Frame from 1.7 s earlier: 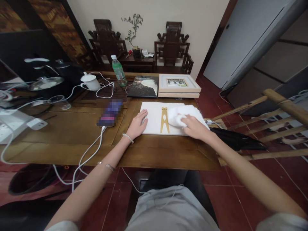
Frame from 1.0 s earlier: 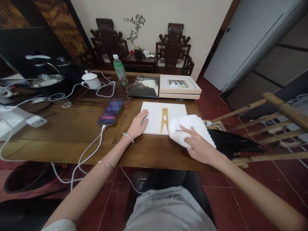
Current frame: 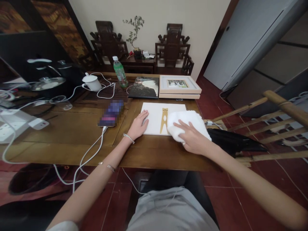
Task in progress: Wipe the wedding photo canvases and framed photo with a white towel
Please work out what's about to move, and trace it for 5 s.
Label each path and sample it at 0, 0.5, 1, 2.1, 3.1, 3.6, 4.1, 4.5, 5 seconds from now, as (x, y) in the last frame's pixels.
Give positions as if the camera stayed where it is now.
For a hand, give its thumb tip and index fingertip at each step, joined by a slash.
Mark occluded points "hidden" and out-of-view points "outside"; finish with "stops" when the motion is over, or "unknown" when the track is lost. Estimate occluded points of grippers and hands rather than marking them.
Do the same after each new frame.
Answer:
white towel: (188, 126) (184, 112) (184, 117) (168, 111) (159, 122) (166, 109) (168, 104) (189, 120) (184, 109)
left hand: (148, 119)/(150, 114) (148, 120)/(151, 114) (148, 120)/(150, 114) (148, 118)/(150, 112) (138, 110)/(143, 105) (149, 118)/(150, 113) stops
right hand: (186, 142)/(179, 140) (183, 125)/(176, 122) (181, 129)/(174, 127) (161, 120)/(155, 116) (153, 138)/(146, 136) (158, 116)/(154, 114) (158, 107)/(156, 106) (189, 133)/(182, 133) (183, 117)/(177, 116)

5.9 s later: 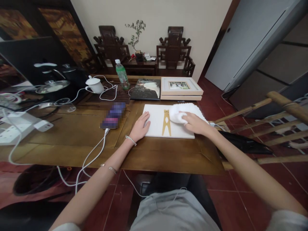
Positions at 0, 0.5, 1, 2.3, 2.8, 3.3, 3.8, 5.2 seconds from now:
white towel: (187, 115) (191, 124) (185, 110) (187, 114) (191, 125) (182, 122) (177, 119) (172, 133)
right hand: (187, 123)/(180, 123) (191, 140)/(184, 140) (184, 118)/(181, 120) (185, 124)/(179, 124) (191, 136)/(185, 136) (177, 133)/(170, 131) (172, 129)/(165, 127) (164, 148)/(157, 146)

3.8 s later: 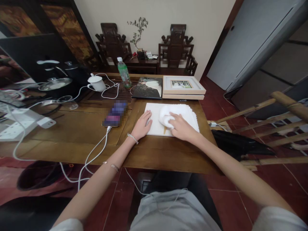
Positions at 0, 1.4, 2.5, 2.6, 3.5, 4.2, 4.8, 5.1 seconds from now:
white towel: (179, 118) (174, 132) (171, 117) (170, 109) (191, 112) (187, 107) (191, 123) (186, 108)
right hand: (174, 128)/(166, 126) (166, 147)/(159, 145) (165, 121)/(161, 122) (163, 115)/(159, 115) (193, 120)/(188, 122) (185, 114)/(180, 115) (190, 138)/(185, 140) (181, 115)/(175, 113)

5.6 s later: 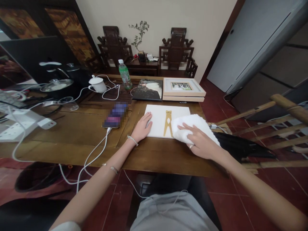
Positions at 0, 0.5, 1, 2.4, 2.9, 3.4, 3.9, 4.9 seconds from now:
white towel: (194, 130) (187, 109) (197, 137) (182, 112) (177, 131) (173, 115) (173, 124) (172, 119)
right hand: (191, 145)/(187, 147) (182, 114)/(179, 115) (194, 153)/(188, 155) (172, 117)/(168, 116) (169, 148)/(162, 147) (164, 124)/(159, 123) (163, 136)/(158, 134) (162, 127)/(157, 125)

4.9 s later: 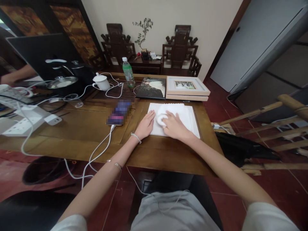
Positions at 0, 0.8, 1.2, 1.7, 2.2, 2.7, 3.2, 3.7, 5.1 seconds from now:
white towel: (175, 117) (176, 121) (163, 103) (190, 106) (200, 129) (192, 109) (198, 126) (192, 111) (178, 133)
right hand: (165, 126)/(160, 124) (169, 127)/(164, 127) (154, 106)/(152, 106) (185, 107)/(181, 107) (197, 141)/(192, 142) (189, 114)/(186, 116) (195, 135)/(190, 137) (188, 118)/(185, 119) (171, 148)/(164, 148)

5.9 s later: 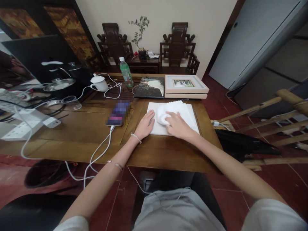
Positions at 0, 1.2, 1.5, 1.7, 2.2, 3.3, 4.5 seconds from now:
white towel: (175, 115) (175, 119) (169, 103) (163, 101) (193, 106) (198, 127) (185, 132)
right hand: (168, 125)/(164, 124) (168, 126)/(164, 127) (158, 105)/(157, 104) (152, 103)/(150, 102) (190, 109)/(186, 111) (198, 140)/(192, 142) (183, 147)/(177, 149)

